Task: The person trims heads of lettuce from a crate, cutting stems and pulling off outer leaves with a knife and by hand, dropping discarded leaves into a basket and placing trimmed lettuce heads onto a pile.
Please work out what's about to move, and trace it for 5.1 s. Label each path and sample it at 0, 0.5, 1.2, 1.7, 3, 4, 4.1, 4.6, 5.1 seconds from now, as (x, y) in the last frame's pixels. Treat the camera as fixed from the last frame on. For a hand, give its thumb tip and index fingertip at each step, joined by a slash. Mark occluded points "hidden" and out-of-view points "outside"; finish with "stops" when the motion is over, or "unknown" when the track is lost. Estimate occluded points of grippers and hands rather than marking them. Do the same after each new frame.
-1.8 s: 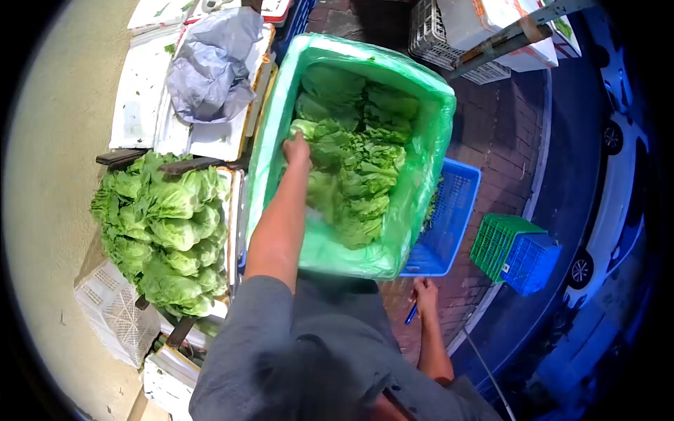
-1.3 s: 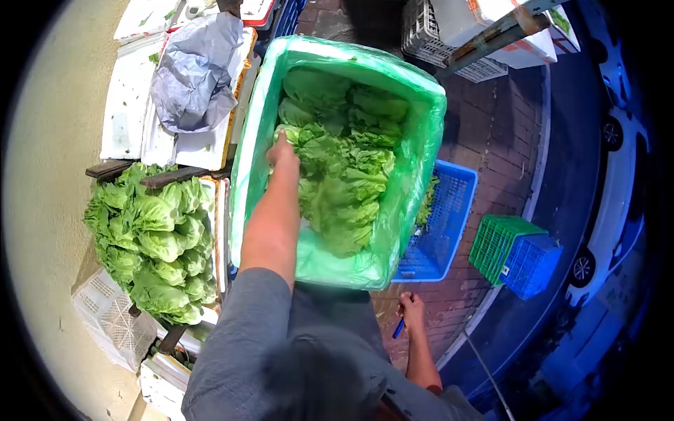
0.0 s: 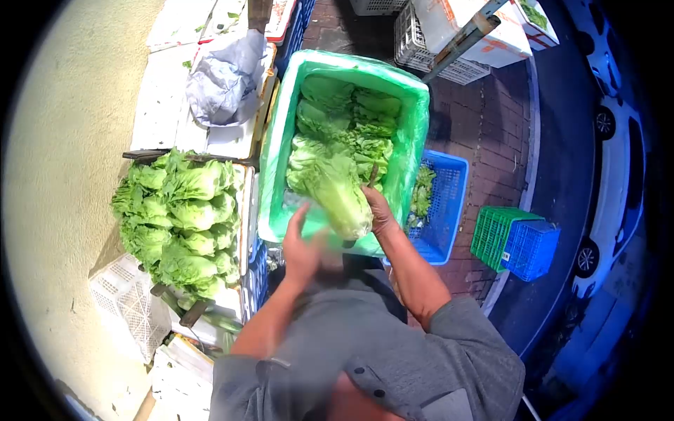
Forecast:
blue-handled knife: (372, 184) (383, 236) hidden hidden hidden hidden hidden hidden hidden
head of lettuce: (339, 196) (335, 213) (360, 215) (363, 220) (367, 222) (379, 218) (382, 218) (386, 222) (401, 216)
left hand: (325, 230)/(307, 207) (316, 201)/(330, 198) (339, 205)/(358, 206) (344, 208)/(363, 210) (350, 210)/(369, 214) (362, 204)/(379, 206) (364, 204)/(383, 206) (368, 211)/(387, 212) (390, 217)/(393, 212)
right hand: (358, 186)/(343, 181) (370, 194)/(368, 183) (374, 254)/(379, 229) (377, 262)/(379, 235) (383, 254)/(382, 234) (429, 238)/(430, 224) (409, 251)/(419, 230) (413, 248)/(420, 230) (416, 246)/(420, 242)

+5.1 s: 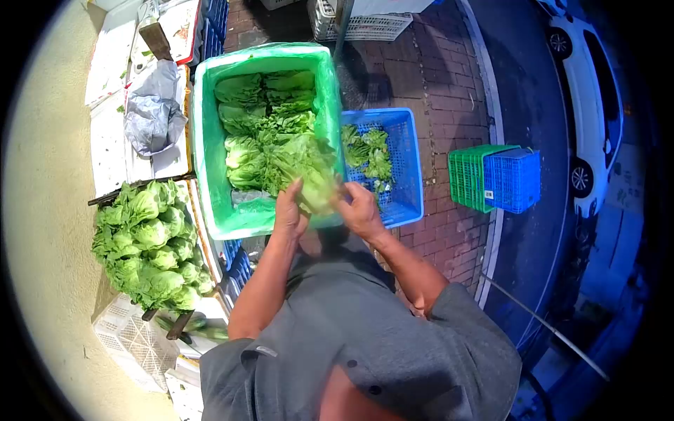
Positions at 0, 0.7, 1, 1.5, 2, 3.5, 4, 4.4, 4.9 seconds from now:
blue-handled knife: hidden (361, 190) (356, 218) (360, 223) (380, 216) hidden (373, 218) (362, 228) (355, 224)
head of lettuce: (310, 174) (311, 171) (313, 171) (318, 171) (312, 176) (332, 193) (346, 172) (339, 170) (281, 181)
lettuce leaf: hidden hidden hidden (359, 153) (409, 155) (377, 166) stops
left hand: (300, 178)/(306, 173) (303, 177)/(305, 170) (303, 176)/(308, 169) (309, 172)/(314, 165) (304, 170)/(314, 165) (323, 174)/(336, 181) (342, 172)/(326, 168) (329, 173)/(330, 165) (266, 184)/(269, 177)
right hand: (333, 198)/(339, 194) (344, 186)/(344, 187) (344, 189)/(342, 190) (362, 181)/(360, 186) (396, 180)/(390, 183) (360, 201)/(357, 184) (366, 188)/(363, 177) (366, 185)/(354, 189) (347, 180)/(341, 183)

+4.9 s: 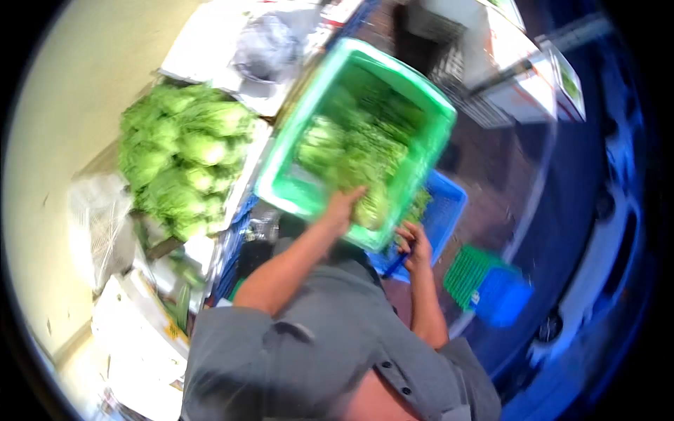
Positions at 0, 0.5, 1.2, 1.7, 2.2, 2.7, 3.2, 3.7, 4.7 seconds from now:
blue-handled knife: (397, 263) (385, 209) (361, 228) (363, 238) (378, 259) (388, 268) (393, 267) (399, 263) (399, 202)
head of lettuce: (364, 192) (121, 159) (131, 133) (125, 135) stops
head of lettuce: (360, 87) (360, 87) (360, 87) (360, 87) (360, 87) (366, 86) (368, 84) (371, 91) (390, 162)
left hand: (364, 189)/(363, 183) (120, 160)/(126, 164) (127, 133)/(129, 148) (141, 132)/(145, 123) (342, 111)/(333, 110) (357, 74)/(342, 80) (361, 75)/(347, 76) (378, 89)/(357, 80) (383, 186)/(373, 163)
right hand: (415, 226)/(406, 225) (382, 191)/(374, 197) (360, 202)/(358, 207) (364, 200)/(364, 204) (384, 225)/(382, 223) (392, 245)/(390, 243) (399, 243)/(397, 241) (406, 239)/(404, 237) (408, 186)/(397, 176)

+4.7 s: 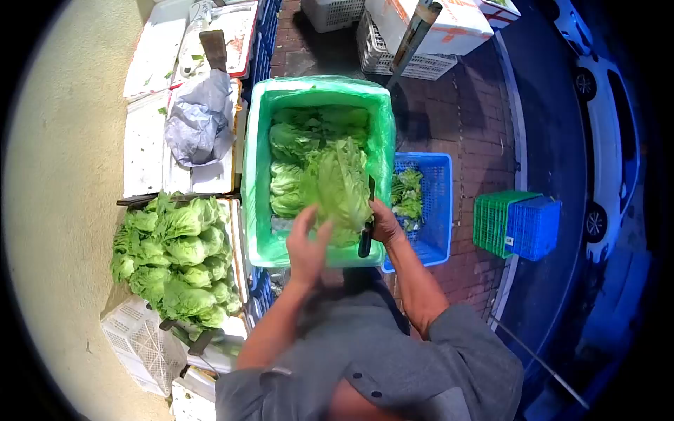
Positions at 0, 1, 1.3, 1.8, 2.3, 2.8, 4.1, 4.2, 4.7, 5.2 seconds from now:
head of lettuce: (339, 189) (340, 221) (344, 223) (347, 228) (362, 224) (394, 204) (297, 191) (233, 216) (127, 307) (140, 291)
left hand: (334, 225)/(317, 207) (323, 215)/(344, 213) (329, 217)/(352, 217) (335, 221)/(355, 221) (350, 216)/(367, 216) (368, 203)/(387, 195) (277, 217)/(283, 201) (213, 241)/(221, 226) (119, 309)/(122, 310) (139, 290)/(145, 301)
right hand: (368, 203)/(354, 197) (358, 256)/(367, 227) (362, 255)/(370, 228) (369, 257)/(371, 234) (392, 249)/(394, 229) (418, 241)/(417, 244) (437, 204)/(428, 208) (426, 200)/(419, 203) (361, 206)/(362, 209) (334, 215)/(340, 219)

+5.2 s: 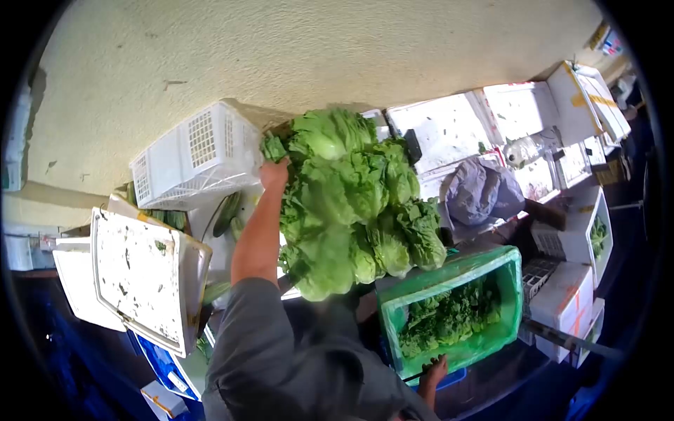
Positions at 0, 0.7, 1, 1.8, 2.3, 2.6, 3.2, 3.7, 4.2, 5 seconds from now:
blue-handled knife: hidden (459, 333) (457, 374) hidden hidden (417, 398) (420, 370) (409, 353) (405, 350) (417, 360)
head of lettuce: (276, 149) (307, 143) (323, 141) stops
left hand: (287, 158)/(269, 163) (430, 311)/(431, 313) (469, 417)/(465, 418) (438, 365)/(433, 363) (469, 335)/(467, 328) (496, 331)/(498, 324) (452, 344)/(465, 337) (454, 337)/(460, 335) (449, 337)/(459, 334) (446, 319)/(459, 319)
right hand: (446, 355)/(439, 355) (456, 339)/(466, 330) (444, 382)/(458, 372) (485, 391)/(488, 384) (447, 376)/(445, 371) (434, 384)/(432, 380) (441, 355)/(438, 352) (433, 342)/(433, 348) (428, 342)/(427, 347) (440, 342)/(437, 344)

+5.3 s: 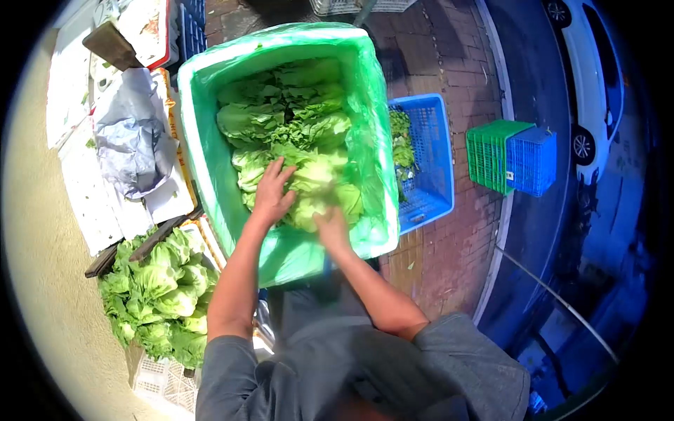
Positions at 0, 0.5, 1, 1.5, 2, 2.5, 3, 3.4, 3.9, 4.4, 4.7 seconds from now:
blue-handled knife: (329, 258) (335, 277) (400, 286) hidden hidden hidden hidden hidden (489, 210) (473, 255) (443, 247)
head of lettuce: (311, 207) (298, 217) (343, 216) (405, 195) (425, 201) (416, 200) (420, 196) (439, 193) (453, 195) (469, 188) (445, 185)
left hand: (292, 192)/(293, 168) (268, 235)/(260, 227) (314, 260)/(333, 221) (391, 207)/(413, 191) (415, 212)/(435, 196) (405, 207)/(424, 192) (410, 203)/(427, 191) (444, 202)/(437, 189) (461, 206)/(451, 191) (460, 209)/(420, 183) (447, 215)/(421, 191)
right hand: (316, 213)/(326, 211) (320, 230)/(328, 228) (396, 244)/(393, 237) (470, 257)/(479, 225) (473, 257)/(488, 223) (479, 249)/(485, 220) (476, 233)/(471, 211) (480, 219)/(480, 208) (483, 207)/(482, 199) (492, 205)/(478, 204) (459, 195)/(440, 193)

